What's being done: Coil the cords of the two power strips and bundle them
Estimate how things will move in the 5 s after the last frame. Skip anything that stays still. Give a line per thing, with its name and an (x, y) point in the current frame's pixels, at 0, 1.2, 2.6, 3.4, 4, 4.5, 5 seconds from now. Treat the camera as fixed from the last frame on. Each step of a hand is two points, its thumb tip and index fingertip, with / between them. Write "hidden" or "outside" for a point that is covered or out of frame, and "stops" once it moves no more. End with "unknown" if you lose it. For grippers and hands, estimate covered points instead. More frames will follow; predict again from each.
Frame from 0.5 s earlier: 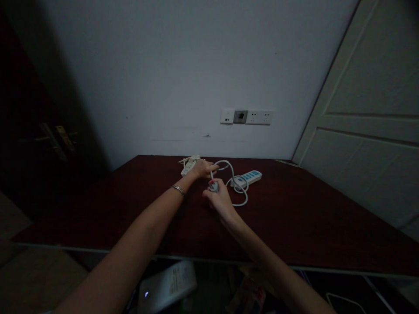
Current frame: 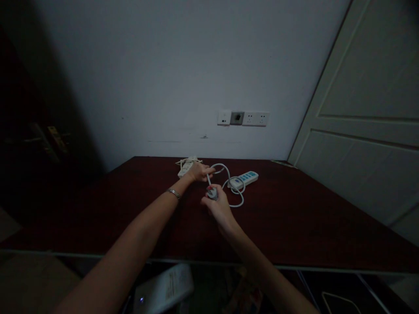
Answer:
white power strip with blue sockets and cord: (244, 180) (246, 179) (240, 181) (241, 181) (245, 179) (248, 172) (232, 143)
left hand: (210, 174)/(212, 172) (217, 180)/(219, 177) (198, 171)/(212, 170) (205, 173)/(210, 172) (245, 181)/(237, 175) unknown
right hand: (203, 200)/(208, 189) (220, 166)/(223, 179) (230, 160)/(227, 160) (254, 156)/(253, 165) (292, 141)/(295, 168) (281, 143)/(287, 172) (267, 154)/(263, 152)

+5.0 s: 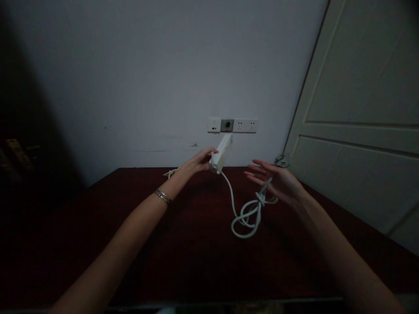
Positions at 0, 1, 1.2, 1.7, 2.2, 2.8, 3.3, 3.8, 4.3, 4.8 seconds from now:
white power strip with blue sockets and cord: (221, 153) (201, 171) (204, 182) (190, 168) (226, 223) (213, 165) (201, 178) (205, 185) (208, 194) (212, 204)
left hand: (218, 154)/(223, 158) (194, 176)/(201, 167) (195, 194)/(202, 180) (185, 180)/(187, 165) (204, 209)/(223, 200) (207, 186)/(203, 158) (200, 187)/(201, 174) (206, 185)/(204, 190) (211, 197)/(204, 191) (217, 209)/(209, 200)

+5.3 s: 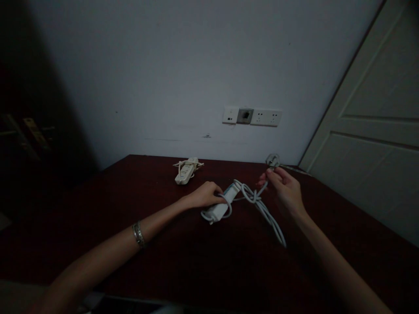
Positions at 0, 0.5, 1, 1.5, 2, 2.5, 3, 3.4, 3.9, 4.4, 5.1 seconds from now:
white power strip with blue sockets and cord: (225, 201) (229, 208) (232, 208) (233, 210) (231, 204) (224, 193) (220, 192) (221, 191) (220, 188) (219, 189) (222, 190)
left hand: (227, 202)/(226, 200) (234, 210)/(231, 205) (239, 202)/(240, 199) (238, 200)/(244, 189) (232, 190)/(232, 191) (221, 182)/(218, 180) (217, 181)/(215, 179) (219, 184)/(214, 183) (221, 181)/(216, 183) (220, 185)/(213, 186) (222, 189)/(216, 190)
right hand: (266, 171)/(266, 171) (269, 178)/(266, 181) (268, 207)/(265, 209) (243, 209)/(243, 210) (240, 199)/(241, 195) (230, 189)/(231, 188) (225, 186)/(229, 185) (226, 186)/(229, 186) (224, 182)/(228, 182) (224, 178)/(223, 184) (224, 171)/(224, 169)

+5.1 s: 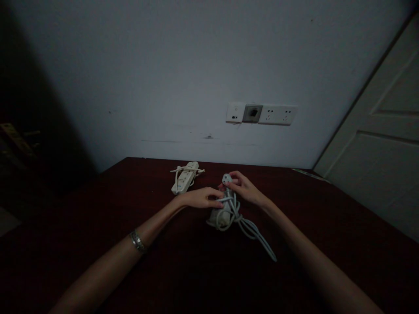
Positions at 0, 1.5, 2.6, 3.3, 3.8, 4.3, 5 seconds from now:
left hand: (223, 207)/(216, 208) (217, 199)/(217, 193) (227, 230)/(228, 199) (219, 212)/(224, 205) (218, 204)/(219, 199) (225, 199)/(223, 200) (217, 200)/(216, 198)
right hand: (226, 183)/(227, 180) (231, 179)/(230, 184) (229, 182)/(234, 181) (240, 189)/(240, 196) (236, 220)/(250, 198) (235, 220)/(223, 210) (240, 218)/(239, 199)

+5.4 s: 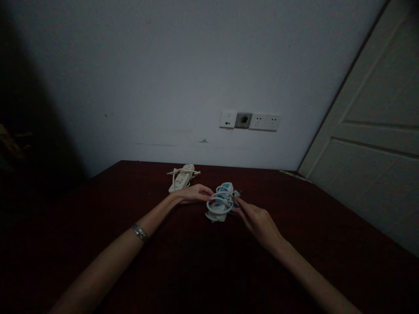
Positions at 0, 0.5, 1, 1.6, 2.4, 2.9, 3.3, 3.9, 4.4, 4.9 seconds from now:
white power strip with blue sockets and cord: (221, 201) (223, 201) (223, 201) (223, 200) (225, 199) (226, 200) (227, 200) (227, 199) (228, 197) (229, 196)
left hand: (213, 201)/(215, 200) (219, 195)/(214, 195) (222, 207)/(218, 199) (220, 205)/(216, 197) (223, 198)/(220, 197) (228, 208)/(223, 198) (227, 206)/(226, 202) (233, 213)/(227, 203) (234, 217)/(236, 203) (229, 214)/(239, 205)
right hand: (237, 211)/(234, 198) (234, 208)/(235, 197) (231, 205)/(233, 202) (247, 198)/(245, 193) (235, 216)/(236, 190) (229, 211)/(235, 201) (231, 209)/(234, 200) (244, 199)/(244, 203) (245, 200)/(249, 202) (246, 189)/(250, 194)

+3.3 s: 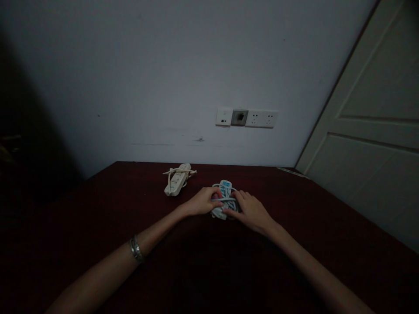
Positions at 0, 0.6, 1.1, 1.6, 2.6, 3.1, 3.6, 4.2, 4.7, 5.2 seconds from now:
left hand: (223, 205)/(222, 201) (229, 212)/(223, 202) (229, 216)/(232, 202) (225, 213)/(234, 204) (240, 210)/(223, 196) (222, 201)/(225, 199) (219, 200)/(225, 197) (227, 212)/(231, 195) (220, 205)/(232, 194) (226, 202)/(231, 195)
right hand: (226, 209)/(231, 199) (240, 197)/(240, 202) (241, 199)/(245, 200) (242, 187)/(247, 192) (233, 180)/(236, 185) (237, 196)/(231, 189) (233, 196)/(230, 191) (236, 197)/(232, 193) (237, 192)/(235, 194) (241, 195)/(233, 189)

